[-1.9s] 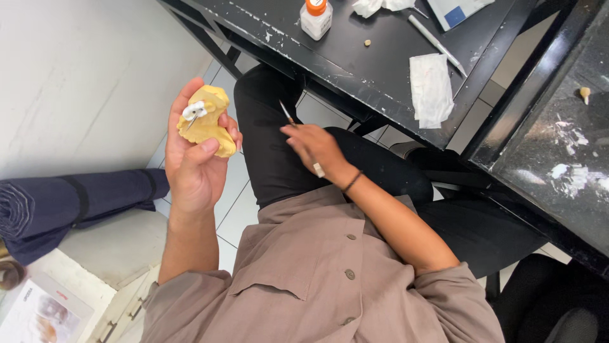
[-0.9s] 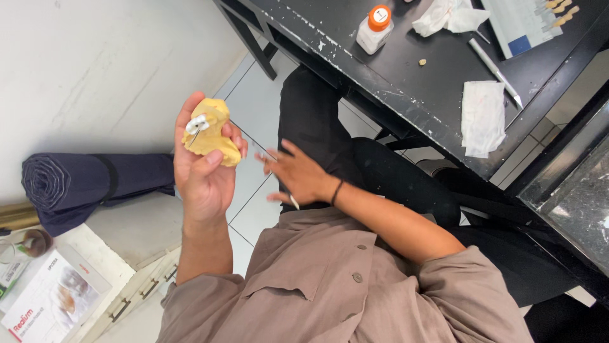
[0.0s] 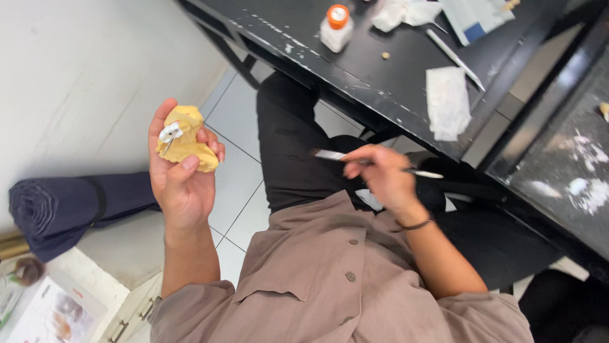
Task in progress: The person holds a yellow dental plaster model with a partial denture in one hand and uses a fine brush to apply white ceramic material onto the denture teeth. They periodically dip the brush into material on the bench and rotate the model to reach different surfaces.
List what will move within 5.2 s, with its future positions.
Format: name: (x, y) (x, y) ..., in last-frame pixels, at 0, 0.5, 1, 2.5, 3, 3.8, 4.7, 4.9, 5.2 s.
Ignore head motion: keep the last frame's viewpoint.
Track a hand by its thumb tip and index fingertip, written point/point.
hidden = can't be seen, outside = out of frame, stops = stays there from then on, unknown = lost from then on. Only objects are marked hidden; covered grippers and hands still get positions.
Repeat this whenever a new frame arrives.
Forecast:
yellow dental plaster model: (185, 138) (294, 131) (310, 144) (416, 228) (419, 229) (414, 225) (413, 206) (406, 226) (401, 224)
fine black-handled brush: (378, 165) (477, 209) (458, 179) outside outside outside (519, 287) stops
left hand: (194, 158)/(174, 106) (297, 150)/(294, 98) (313, 163)/(315, 113) (434, 240)/(437, 210) (436, 235)/(441, 210) (434, 236)/(437, 203) (432, 240)/(429, 202) (415, 261)/(415, 226) (403, 260)/(401, 218)
right hand: (379, 150)/(355, 159) (465, 193)/(475, 191) (447, 163)/(455, 159) (462, 281)/(493, 285) (439, 280)/(475, 283) (443, 279)/(475, 280) (466, 231)/(482, 241) (465, 244)/(477, 253) (472, 243)/(484, 254)

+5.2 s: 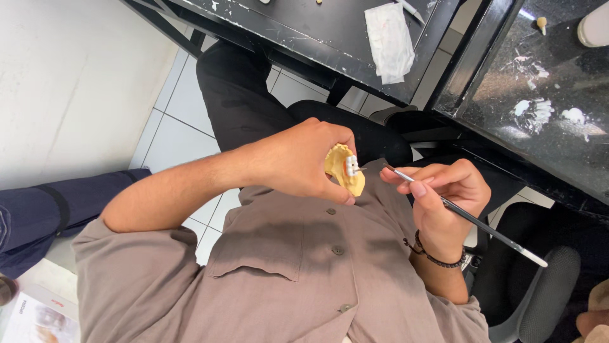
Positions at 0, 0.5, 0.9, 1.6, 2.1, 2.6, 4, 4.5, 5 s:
yellow dental plaster model: (344, 170) (358, 151) (362, 165) (362, 164) (362, 164) (362, 164) (359, 186) (347, 193) (348, 201)
fine black-handled brush: (462, 213) (465, 217) (448, 251) (445, 256) (445, 256) (446, 258) (442, 217) (469, 238) (473, 263)
left hand: (348, 205)/(346, 165) (376, 184)/(364, 145) (382, 182)/(371, 142) (378, 181)/(369, 142) (378, 181)/(369, 143) (379, 181)/(369, 143) (353, 213)/(376, 158) (329, 201)/(365, 177) (331, 234)/(365, 179)
right hand: (416, 177)/(429, 187) (424, 175)/(439, 180) (404, 193)/(420, 196) (394, 194)/(407, 199) (393, 196)/(406, 200) (395, 197)/(408, 200) (393, 186)/(409, 165) (413, 205)/(421, 205) (406, 223)/(421, 224)

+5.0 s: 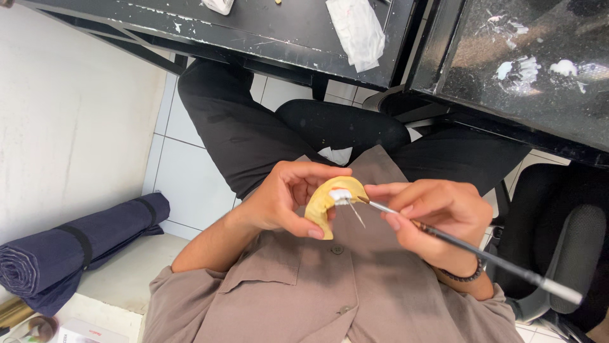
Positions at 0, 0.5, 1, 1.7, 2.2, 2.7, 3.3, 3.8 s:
fine black-handled brush: (462, 246) (444, 272) (443, 276) (444, 275) (446, 273) (439, 275) stops
left hand: (321, 235)/(347, 174) (323, 247)/(347, 187) (322, 245)/(347, 185) (326, 248)/(351, 180) (338, 223)/(346, 186) (339, 220)/(345, 187) stops
right hand: (391, 214)/(405, 213) (376, 236)/(396, 233) (372, 235)/(392, 231) (381, 227)/(402, 227) (378, 229)/(398, 226) (375, 230)/(395, 226) (374, 229)/(394, 223) (374, 226)/(394, 221)

